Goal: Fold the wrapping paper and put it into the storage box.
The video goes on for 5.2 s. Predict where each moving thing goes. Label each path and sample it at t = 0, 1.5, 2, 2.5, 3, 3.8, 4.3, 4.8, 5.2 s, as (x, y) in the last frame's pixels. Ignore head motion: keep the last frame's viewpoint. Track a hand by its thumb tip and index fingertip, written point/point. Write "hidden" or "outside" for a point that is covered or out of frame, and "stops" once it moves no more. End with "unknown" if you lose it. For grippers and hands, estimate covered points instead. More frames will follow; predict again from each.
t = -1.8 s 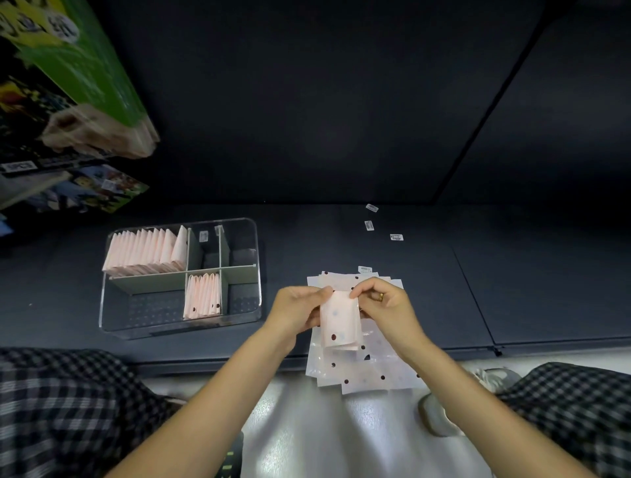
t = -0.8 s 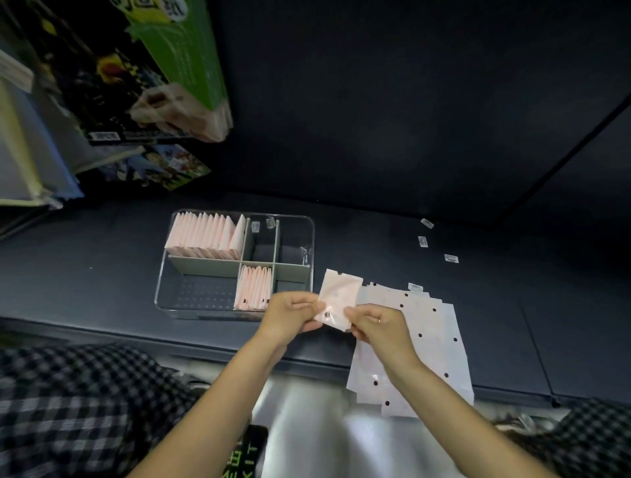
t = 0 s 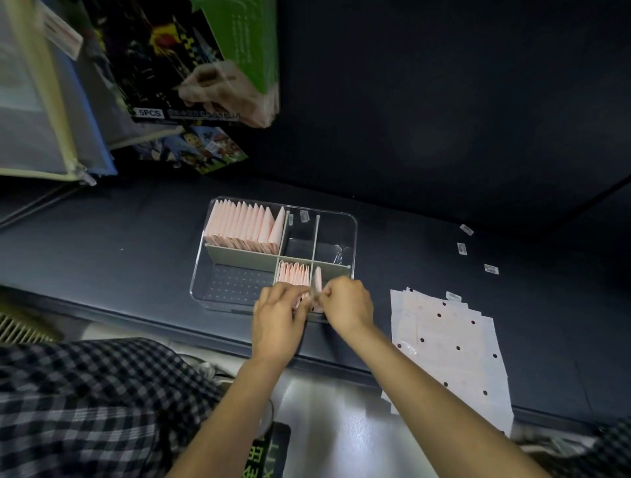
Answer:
pink dotted wrapping bag: (317, 284) (326, 293) stops
pink dotted wrapping bag: (449, 350) (426, 349) (426, 340) (422, 345) (419, 348) (412, 351) (415, 357) (411, 353) (407, 346)
left hand: (306, 296)/(307, 289) (433, 414)/(442, 366) (425, 358)/(437, 378) (414, 325)/(403, 311) (432, 409)/(425, 358) (432, 408)/(429, 362) (408, 394)/(404, 347) (415, 373)/(404, 353) (396, 352)/(400, 344)
right hand: (324, 292)/(326, 303) (459, 385)/(454, 385) (466, 367)/(456, 364) (475, 347)/(480, 361) (475, 333)/(479, 345) (437, 368)/(434, 351) (467, 411)/(473, 387) (475, 415)/(466, 398) (463, 370)/(458, 368)

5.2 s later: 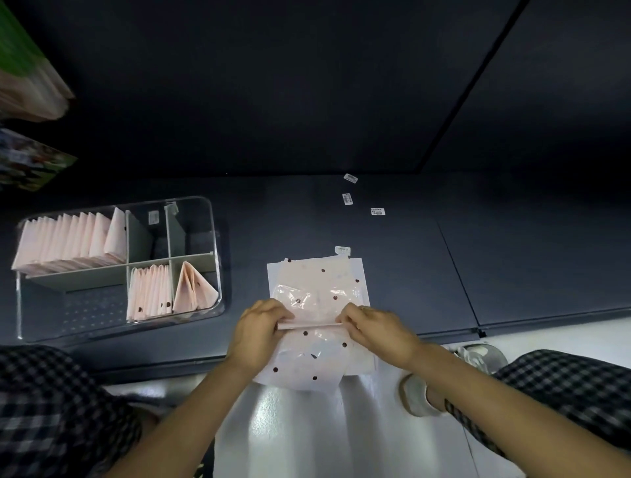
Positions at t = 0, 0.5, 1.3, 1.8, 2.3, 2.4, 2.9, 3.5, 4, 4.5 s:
pink dotted wrapping bag: (314, 309) (312, 306) (309, 308) (314, 308) (320, 298) (318, 285) (303, 290) (300, 327) (284, 336) (259, 305)
left hand: (288, 323)/(292, 314) (283, 318)/(271, 314) (315, 361)/(313, 310) (315, 360)/(312, 310) (315, 311)/(311, 282) (305, 289)/(302, 289) (296, 292)/(312, 298) (269, 302)/(276, 301) (269, 300)/(278, 308) (243, 313)/(246, 314)
right hand: (349, 321)/(348, 319) (343, 297)/(368, 300) (325, 298)/(332, 277) (338, 317)/(340, 284) (340, 283)/(332, 281) (334, 272)/(325, 266) (313, 289)/(311, 294) (313, 299)/(303, 301) (309, 295)/(288, 289) (264, 299)/(268, 315)

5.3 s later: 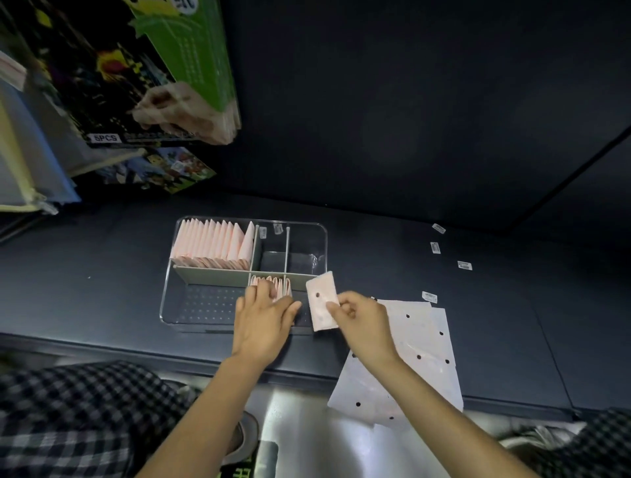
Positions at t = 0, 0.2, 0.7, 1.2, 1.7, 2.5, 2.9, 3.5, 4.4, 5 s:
pink dotted wrapping bag: (322, 302) (305, 295) (306, 299) (307, 302) stops
pink dotted wrapping bag: (414, 350) (414, 350) (414, 350) (403, 355) (411, 350) (424, 339) (411, 341) (411, 351) (410, 354) (406, 327)
left hand: (295, 302)/(287, 307) (289, 305)/(284, 311) (294, 306)/(295, 305) (318, 324)/(312, 312) (365, 380)/(366, 355) (390, 327)/(388, 313) (391, 405)/(387, 354) (396, 403)/(397, 356) (381, 366)/(378, 328) (364, 328)/(356, 310)
right hand: (330, 302)/(332, 312) (312, 293)/(313, 297) (322, 325)/(323, 311) (417, 355)/(417, 325) (422, 405)/(412, 356) (441, 326)/(447, 344) (437, 321)/(450, 333) (399, 374)/(395, 351) (445, 378)/(442, 371) (431, 324)/(440, 335)

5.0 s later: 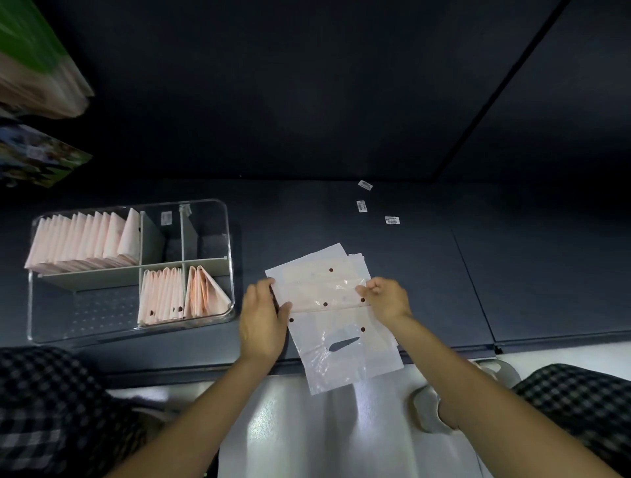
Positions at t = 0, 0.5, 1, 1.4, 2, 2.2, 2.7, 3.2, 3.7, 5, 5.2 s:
pink dotted wrapping bag: (321, 297) (329, 295) (321, 294) (323, 294) (316, 285) (314, 297) (315, 303) (307, 337) (279, 340) (211, 277) (211, 280)
left hand: (286, 304)/(275, 286) (330, 343)/(326, 296) (330, 343)/(326, 296) (332, 330)/(322, 292) (307, 282)/(321, 291) (304, 298)/(319, 306) (284, 309)/(287, 300) (278, 310)/(291, 303) (263, 307)/(272, 311) (203, 306)/(202, 293) (189, 306)/(201, 284)
right hand: (359, 286)/(366, 297) (358, 284)/(365, 289) (337, 309)/(341, 279) (367, 293)/(345, 279) (336, 278)/(330, 276) (327, 297)/(325, 301) (324, 309)/(323, 308) (323, 310)/(311, 310) (288, 322)/(276, 320) (226, 281)/(224, 284) (209, 294)/(213, 296)

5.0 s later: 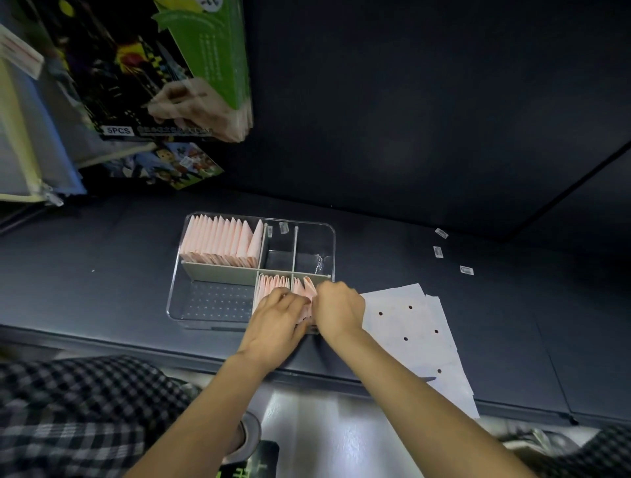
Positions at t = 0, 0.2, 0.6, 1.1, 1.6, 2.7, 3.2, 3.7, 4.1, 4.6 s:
pink dotted wrapping bag: (310, 291) (311, 293) (314, 299) (318, 306) stops
pink dotted wrapping bag: (414, 345) (414, 345) (408, 352) (408, 353) (420, 335) (404, 346) (407, 348) (398, 337) (394, 334) (392, 332)
left hand: (310, 315)/(307, 303) (297, 312)/(308, 295) (316, 313)/(316, 311) (387, 412)/(394, 362) (393, 347)/(372, 305) (394, 413)/(386, 356) (393, 393)/(390, 351) (371, 348)/(367, 336) (360, 337)/(354, 324) (406, 378)/(394, 328)
right hand: (328, 297)/(323, 299) (313, 305)/(311, 308) (418, 383)/(415, 339) (434, 396)/(429, 390) (422, 321)/(426, 325) (405, 389)/(402, 354) (421, 371)/(422, 361) (422, 348)/(423, 354) (411, 321)/(411, 326) (405, 314)/(404, 322)

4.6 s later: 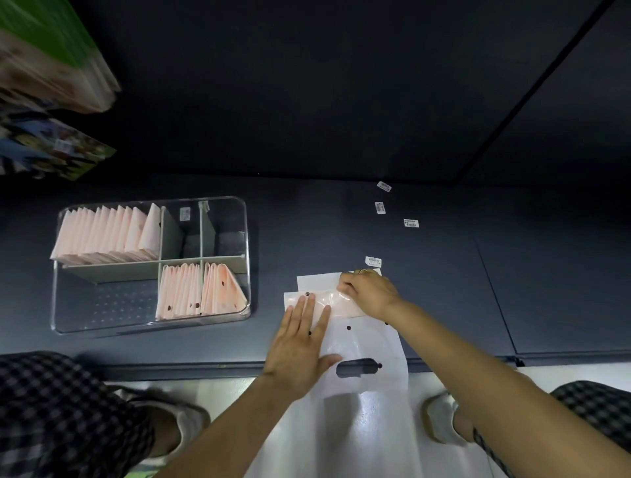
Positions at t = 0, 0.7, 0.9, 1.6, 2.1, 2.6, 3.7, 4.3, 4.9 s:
pink dotted wrapping bag: (325, 305) (329, 304) (330, 303) (337, 279) (345, 304) (340, 344) (318, 327) (295, 287) (229, 280)
left hand: (342, 350)/(327, 300) (337, 352)/(335, 306) (339, 349)/(338, 307) (329, 277)/(340, 292) (326, 310)/(329, 308) (320, 311)/(325, 310) (308, 312)/(309, 321) (240, 288)/(240, 283) (215, 302)/(217, 304)
right hand: (342, 282)/(344, 289) (349, 318)/(350, 285) (369, 310)/(352, 283) (354, 271)/(355, 262) (361, 302)/(357, 301) (367, 317)/(358, 322) (327, 313)/(325, 326) (302, 279)/(311, 303) (248, 278)/(244, 279)

